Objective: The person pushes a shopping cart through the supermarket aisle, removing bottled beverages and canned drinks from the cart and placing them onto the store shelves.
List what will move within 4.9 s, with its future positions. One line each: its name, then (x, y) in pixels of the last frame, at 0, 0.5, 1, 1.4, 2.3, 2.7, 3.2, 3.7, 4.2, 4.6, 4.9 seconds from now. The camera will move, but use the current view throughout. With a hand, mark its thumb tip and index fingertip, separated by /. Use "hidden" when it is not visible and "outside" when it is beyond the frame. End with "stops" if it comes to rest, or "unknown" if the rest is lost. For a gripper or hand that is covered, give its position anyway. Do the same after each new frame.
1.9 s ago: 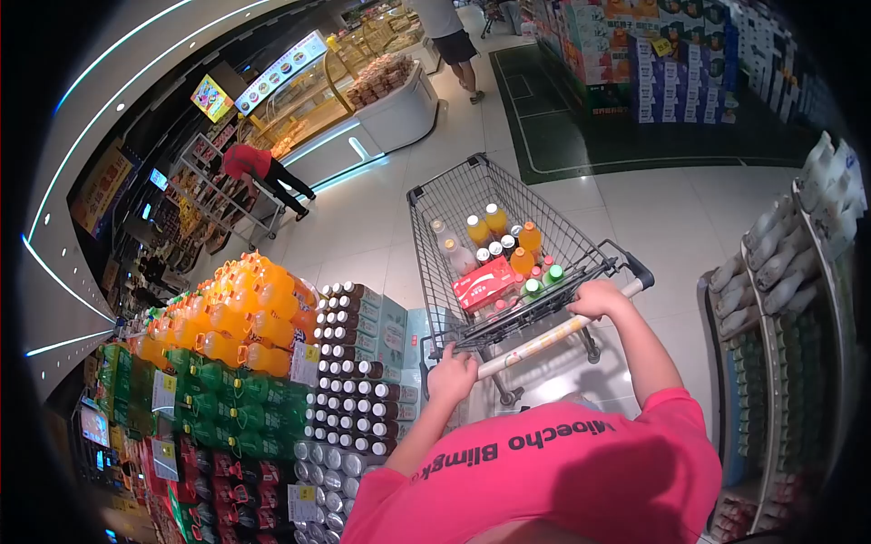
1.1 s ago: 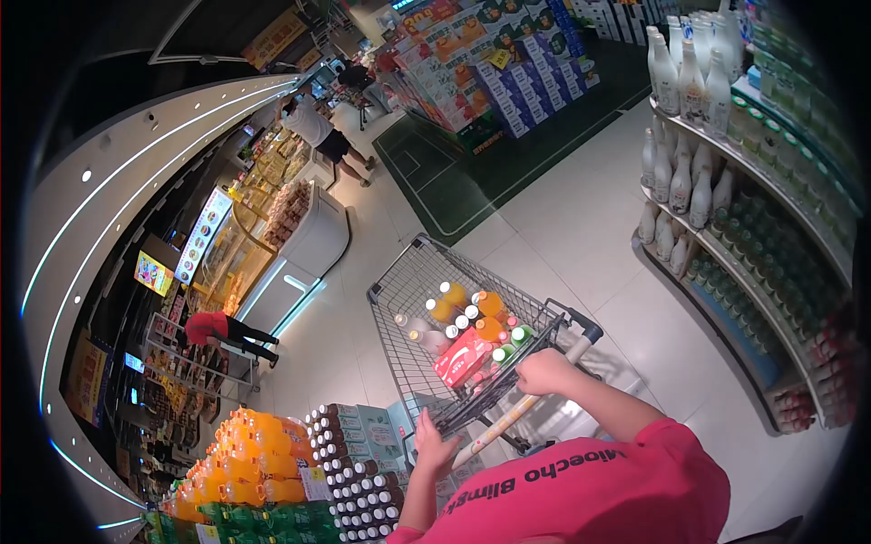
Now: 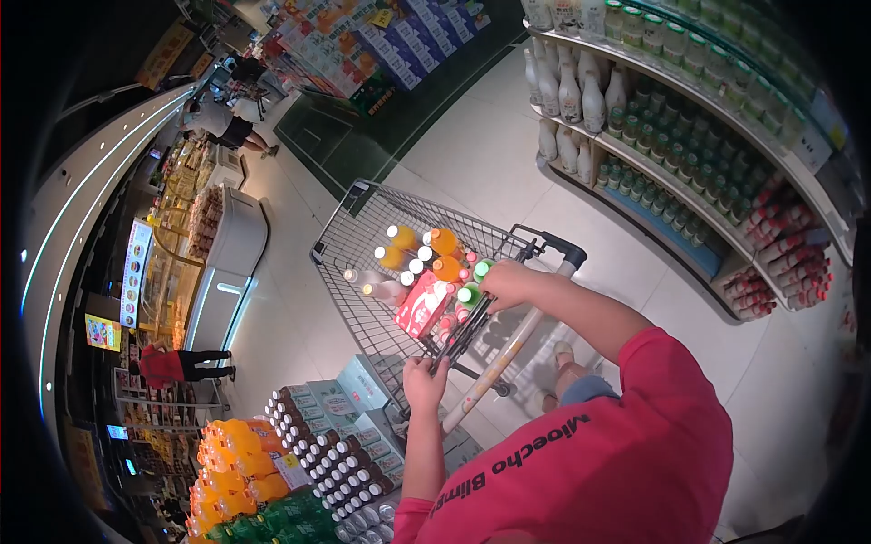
metal shopping cart: (425, 292) (452, 282) (500, 291) (562, 317) (667, 319) (715, 343) (761, 375) (794, 383) (811, 392) (820, 399) (823, 404)
left hand: (446, 358)/(434, 366) (480, 368)/(466, 386) (534, 375)/(517, 396) (593, 385)/(568, 403) (673, 408)/(656, 415) (705, 424)/(691, 429) (741, 448)/(730, 452) (771, 452)/(762, 458) (792, 449)/(786, 455) (807, 443)/(798, 443) (771, 418)/(759, 417)
right hand: (493, 311)/(494, 297) (527, 322)/(524, 302) (573, 322)/(573, 306) (621, 323)/(624, 310) (706, 338)/(702, 320) (740, 354)/(734, 339) (774, 383)/(770, 368) (807, 391)/(803, 381) (818, 394)/(817, 382) (826, 395)/(825, 382) (830, 398)/(830, 384)

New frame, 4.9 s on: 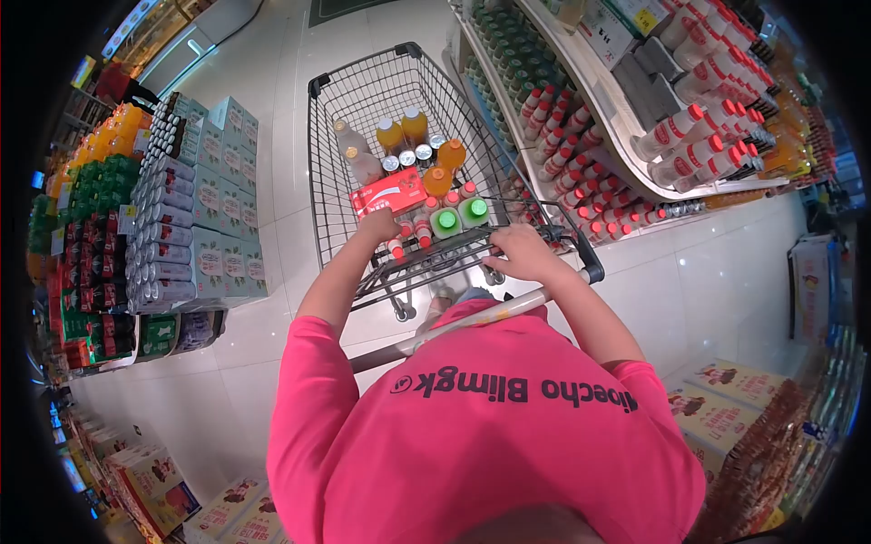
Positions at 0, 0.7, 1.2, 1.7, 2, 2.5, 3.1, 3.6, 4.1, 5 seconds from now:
metal shopping cart: (408, 177) (410, 155) (423, 153) (426, 153) (429, 166) (439, 179) (439, 179) (415, 166) (392, 141) (418, 74)
white bottle with red cap: (396, 249) (392, 224) (397, 223) (396, 223) (399, 234) (505, 214) (599, 261) (560, 230) (518, 177) (515, 84)
left hand: (400, 231)/(389, 222) (411, 253)/(399, 249) (403, 245)/(399, 246) (405, 251)/(395, 249) (388, 234)/(382, 229) (449, 174)/(442, 164) (510, 239)/(500, 204) (482, 247)/(485, 222) (456, 209)/(461, 192) (466, 133)/(445, 126)
right hand: (486, 262)/(499, 250) (490, 258)/(502, 248) (495, 253)/(504, 244) (494, 255)/(504, 247) (489, 254)/(502, 243) (479, 238)/(493, 189) (532, 253)/(560, 219) (515, 240)/(545, 208) (488, 205)/(520, 176) (483, 123)/(506, 101)

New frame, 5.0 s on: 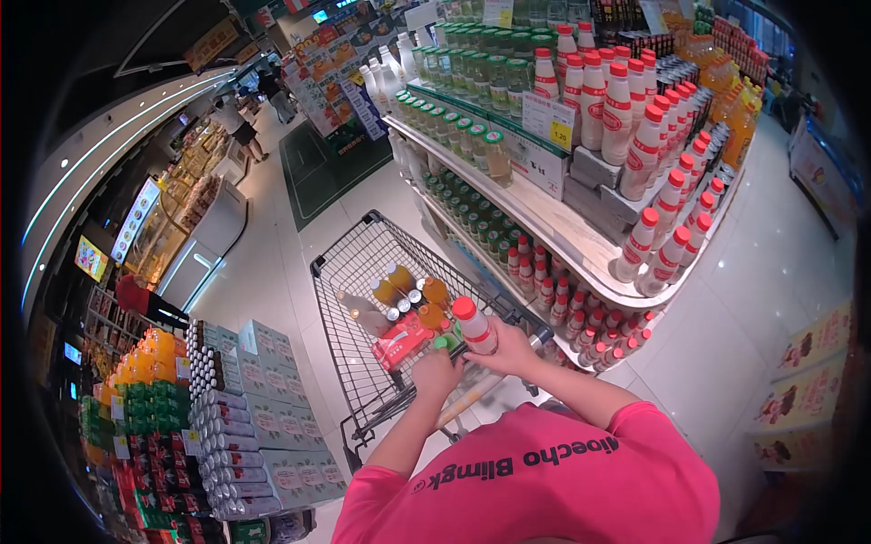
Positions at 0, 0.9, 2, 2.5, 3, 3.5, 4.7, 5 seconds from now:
metal shopping cart: (399, 322) (395, 278) (386, 279) (388, 280) (388, 280) (377, 283) (407, 273) (407, 273)
white bottle with red cap: (475, 328) (488, 243) (525, 164) stops
left hand: (462, 357)/(442, 356) (446, 314)/(431, 318) (439, 305)/(435, 316) (439, 306)/(436, 316) (431, 316)/(425, 308) (405, 331)/(399, 321) (421, 344)/(414, 345) (417, 345)/(409, 349)
right hand: (468, 359)/(480, 324) (468, 268)/(478, 243) (512, 188)/(531, 176) (519, 194)/(537, 182) (488, 212)/(493, 196) (414, 298)/(412, 292) (439, 163)/(448, 153) (436, 164)/(445, 152)

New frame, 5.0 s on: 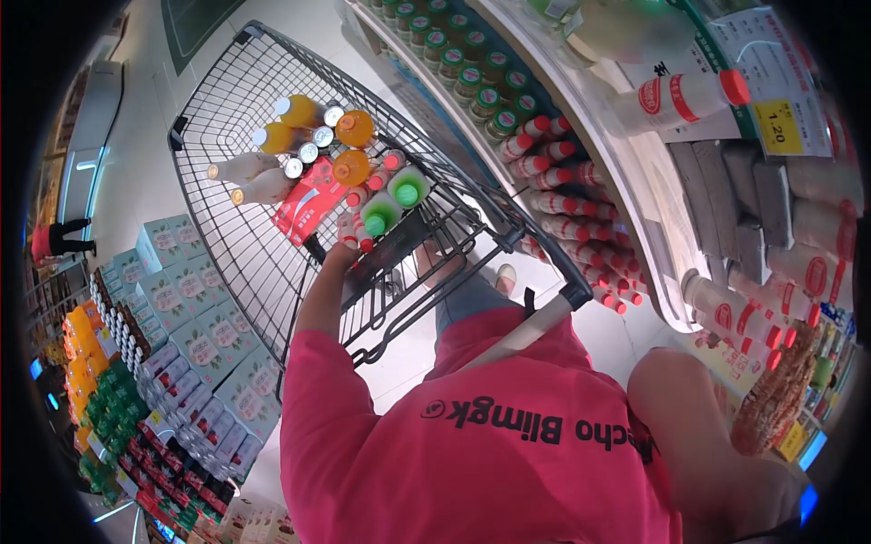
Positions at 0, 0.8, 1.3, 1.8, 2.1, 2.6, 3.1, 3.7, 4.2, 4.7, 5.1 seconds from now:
metal shopping cart: (336, 184) (336, 184) (336, 184) (336, 184) (336, 184) (336, 184) (336, 184) (336, 184) (336, 184) (321, 232) (309, 222)
white bottle with red cap: (676, 99) (676, 99) (676, 99) (676, 99) (676, 99) (693, 93) (672, 73) (667, 57) (665, 76) stops
white bottle with red cap: (348, 234) (337, 280) (775, 401) (767, 235) (722, 200) (716, 180) (692, 146) (681, 118) (691, 123) stops
left hand: (359, 252)/(347, 253) (298, 273)/(290, 258) unknown

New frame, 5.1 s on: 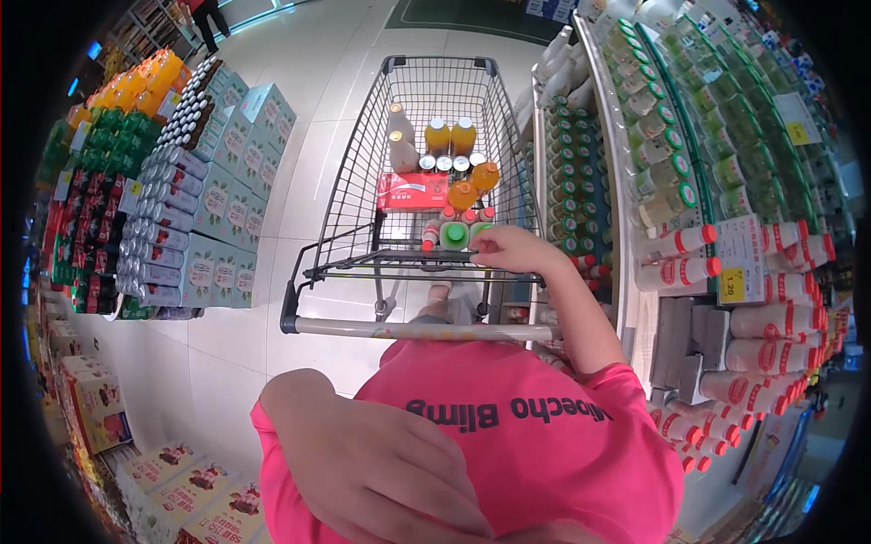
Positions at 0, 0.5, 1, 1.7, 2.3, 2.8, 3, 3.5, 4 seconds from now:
metal shopping cart: (433, 190) (430, 175) (451, 173) (463, 171) (456, 176) (455, 167) stops
white bottle with red cap: (430, 238) (430, 238) (430, 238) (432, 232) (431, 232) (438, 188) (449, 184) (479, 223) (583, 309)
left hand: outside (409, 427)/(448, 426) (454, 249)/(471, 241) (430, 252)/(432, 254) (428, 239)/(428, 238) (437, 190)/(431, 187) (446, 190)/(447, 180) (507, 241)/(509, 219) (637, 374)/(655, 295)
right hand: (474, 262)/(476, 250) (467, 261)/(468, 259) (464, 281)/(464, 276) (469, 295)/(465, 269) (470, 292)/(464, 262) (464, 252)/(475, 201) (464, 240)/(485, 180) (475, 249)/(477, 207) (565, 341)/(586, 293)

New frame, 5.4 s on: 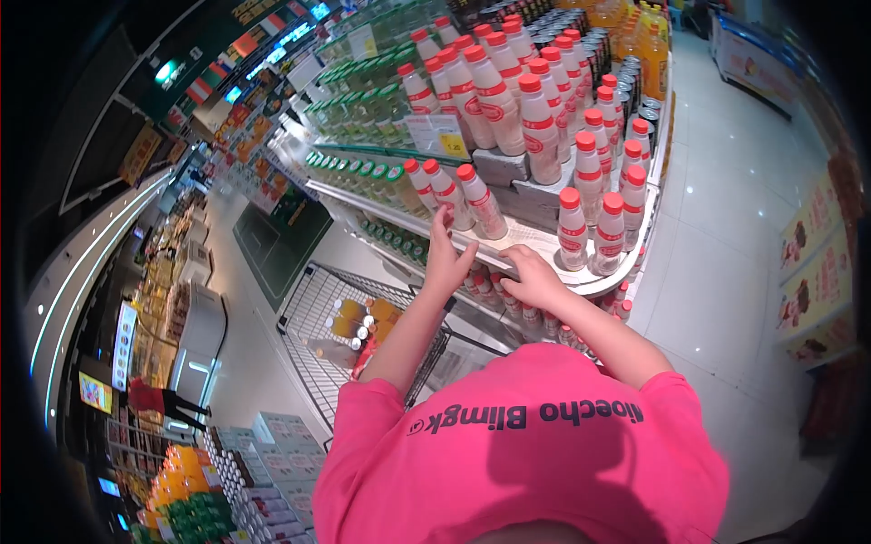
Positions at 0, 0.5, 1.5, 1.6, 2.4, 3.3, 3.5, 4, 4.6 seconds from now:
metal shopping cart: (354, 340) (356, 347) (346, 349) (341, 351) (333, 341) (325, 318) (319, 321) (281, 331) (340, 333)
white bottle with red cap: (370, 343) (370, 343) (370, 343) (370, 343) (370, 343) (375, 339) (355, 338) (300, 333) (366, 240)
left hand: (474, 242)/(444, 207) (370, 368)/(356, 358) (348, 400)/(349, 404) (346, 399)/(346, 403) (330, 389)/(333, 393) (377, 340)/(373, 344) (356, 338)/(353, 344) (300, 331)/(295, 329) (343, 370)/(346, 370)
right hand: (507, 282)/(502, 255) (422, 316)/(413, 305) (376, 351)/(375, 346) (376, 355)/(376, 350) (363, 349)/(367, 342) (364, 347)/(365, 342) (364, 346)/(365, 340) (323, 350)/(310, 326) (359, 264)/(369, 233)

